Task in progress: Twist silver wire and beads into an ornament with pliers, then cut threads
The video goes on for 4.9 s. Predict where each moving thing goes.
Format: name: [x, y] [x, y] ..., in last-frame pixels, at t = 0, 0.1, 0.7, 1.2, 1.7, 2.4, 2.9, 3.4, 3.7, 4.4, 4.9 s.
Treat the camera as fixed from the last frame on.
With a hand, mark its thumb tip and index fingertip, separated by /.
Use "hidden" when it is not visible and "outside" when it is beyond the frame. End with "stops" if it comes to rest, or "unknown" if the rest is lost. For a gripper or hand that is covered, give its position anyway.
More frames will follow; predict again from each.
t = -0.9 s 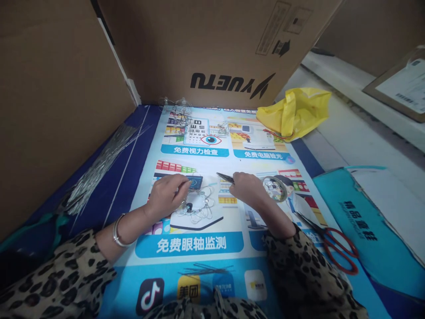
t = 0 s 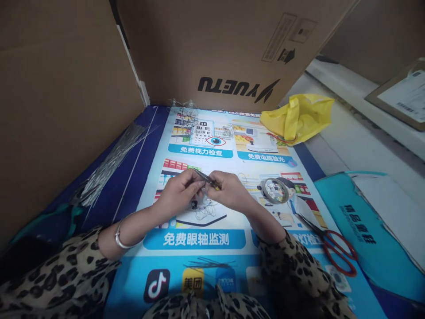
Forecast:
needle-nose pliers: [211, 182] [215, 179] [211, 188] [211, 188] [207, 191] [203, 191] [211, 186] [212, 177] [210, 180] [217, 177] [215, 175]
silver wire and bead ornament: [205, 204] [205, 203] [202, 202] [201, 205] [201, 205] [202, 206] [204, 205] [204, 201] [204, 202] [203, 195] [202, 198]
left hand: [203, 182]/[200, 186] [199, 178]/[197, 181] [188, 167]/[189, 169] [185, 165]/[186, 167] [183, 164]/[185, 167] [183, 164]/[185, 167] [185, 166]/[186, 168] [203, 184]/[202, 187] [204, 183]/[202, 187] [194, 175]/[198, 179] [188, 164]/[188, 173]
right hand: [207, 188]/[212, 190] [213, 185]/[217, 189] [214, 192]/[214, 193] [213, 192]/[214, 193] [211, 194]/[210, 193] [209, 192]/[208, 194] [209, 188]/[209, 191] [209, 183]/[208, 183] [212, 184]/[208, 182] [211, 183]/[209, 183] [219, 175]/[215, 169]

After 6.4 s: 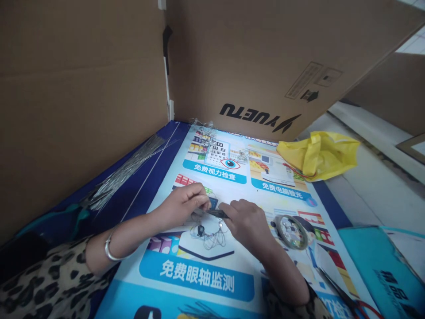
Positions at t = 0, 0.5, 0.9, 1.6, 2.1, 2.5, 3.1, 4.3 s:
needle-nose pliers: [219, 214] [225, 206] [215, 216] [214, 217] [214, 217] [214, 217] [214, 223] [245, 205]
left hand: [208, 197]/[209, 209] [207, 192]/[198, 202] [209, 197]/[196, 205] [209, 200]/[195, 207] [209, 200]/[195, 206] [209, 200]/[195, 206] [211, 213]/[202, 223] [216, 190]/[214, 193]
right hand: [225, 214]/[223, 213] [231, 205]/[227, 202] [223, 209]/[218, 205] [221, 211]/[218, 206] [222, 211]/[217, 206] [221, 211]/[216, 206] [217, 224]/[219, 226] [240, 207]/[241, 203]

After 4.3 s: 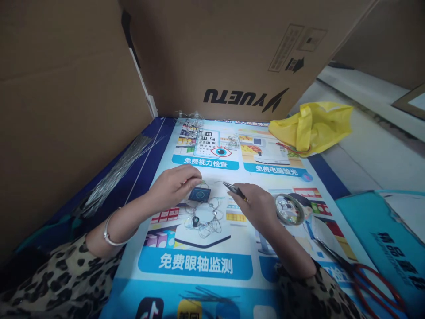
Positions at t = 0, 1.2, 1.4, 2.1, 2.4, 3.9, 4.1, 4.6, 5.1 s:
needle-nose pliers: [236, 191] [229, 195] [227, 197] [224, 199] [224, 199] [222, 200] [220, 201] stops
short curved wire piece: [211, 183] [211, 176] stops
left hand: [200, 180]/[200, 183] [200, 178]/[200, 182] [197, 194]/[195, 199] [201, 211]/[201, 211] [199, 209]/[197, 218] [198, 197]/[201, 201] stops
right hand: [231, 193]/[232, 189] [227, 197]/[227, 193] [227, 197]/[226, 195] [228, 199]/[224, 196] [229, 199]/[224, 197] [230, 198]/[222, 193] stops

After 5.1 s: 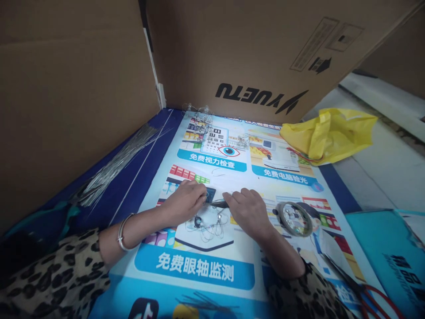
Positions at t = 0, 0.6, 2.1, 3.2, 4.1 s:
needle-nose pliers: [222, 205] [224, 203] [237, 201] [219, 209] [218, 209]
left hand: [205, 196]/[202, 202] [203, 197]/[208, 199] [205, 198]/[204, 203] [205, 200]/[205, 204] [199, 208]/[202, 213]
right hand: [231, 198]/[226, 196] [233, 201]/[225, 196] [233, 204]/[238, 194] [220, 214]/[227, 210] [220, 214]/[226, 209]

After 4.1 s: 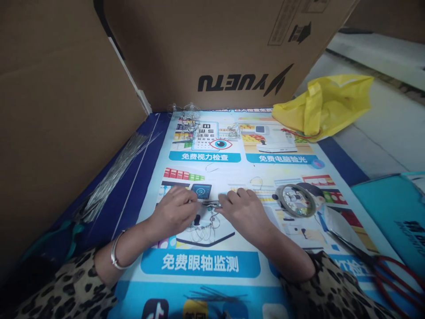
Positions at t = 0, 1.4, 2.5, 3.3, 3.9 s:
left hand: [195, 206]/[198, 211] [196, 201]/[196, 206] [194, 201]/[196, 204] [198, 203]/[202, 202] [196, 200]/[200, 204]

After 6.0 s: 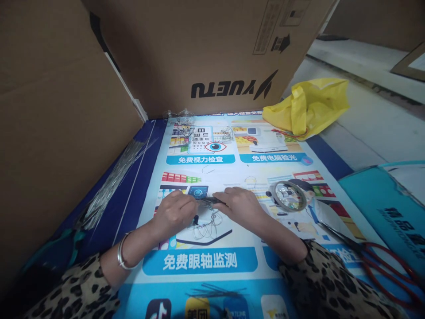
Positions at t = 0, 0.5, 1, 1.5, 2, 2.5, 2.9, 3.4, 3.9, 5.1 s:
right hand: [214, 205]/[216, 200] [214, 204]/[217, 198] [212, 205]/[219, 205] [211, 206]/[217, 205] [212, 206]/[217, 205] [212, 207]/[218, 205] [212, 207]/[218, 205] [213, 206]/[218, 204] [215, 208]/[221, 204] [219, 208]/[222, 209]

